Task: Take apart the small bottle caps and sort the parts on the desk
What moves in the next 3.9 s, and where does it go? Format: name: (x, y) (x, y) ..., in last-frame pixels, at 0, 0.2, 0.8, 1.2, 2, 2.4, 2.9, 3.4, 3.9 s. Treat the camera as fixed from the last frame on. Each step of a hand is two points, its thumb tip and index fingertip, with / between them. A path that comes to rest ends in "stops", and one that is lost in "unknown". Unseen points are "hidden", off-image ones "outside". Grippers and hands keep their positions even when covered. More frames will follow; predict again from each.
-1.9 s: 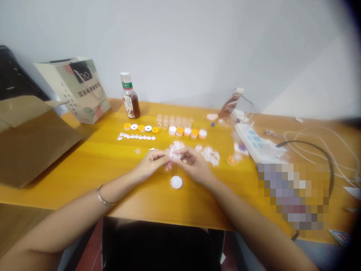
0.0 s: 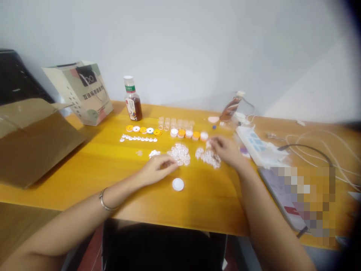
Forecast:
white round cap: (178, 184) (178, 184) (178, 184) (178, 182) (183, 168) (193, 158) (201, 149) (210, 139) (210, 139)
left hand: (176, 167)/(176, 168) (180, 186)/(181, 174) (175, 192)/(178, 180) (176, 189)/(177, 180) (175, 188)/(176, 178) (175, 188)/(176, 180) (175, 189)/(175, 179) (178, 193)/(174, 180) (177, 180)/(176, 181)
right hand: (210, 142)/(206, 142) (210, 148)/(206, 151) (210, 150)/(207, 150) (191, 163)/(193, 160) (187, 174)/(185, 167) unknown

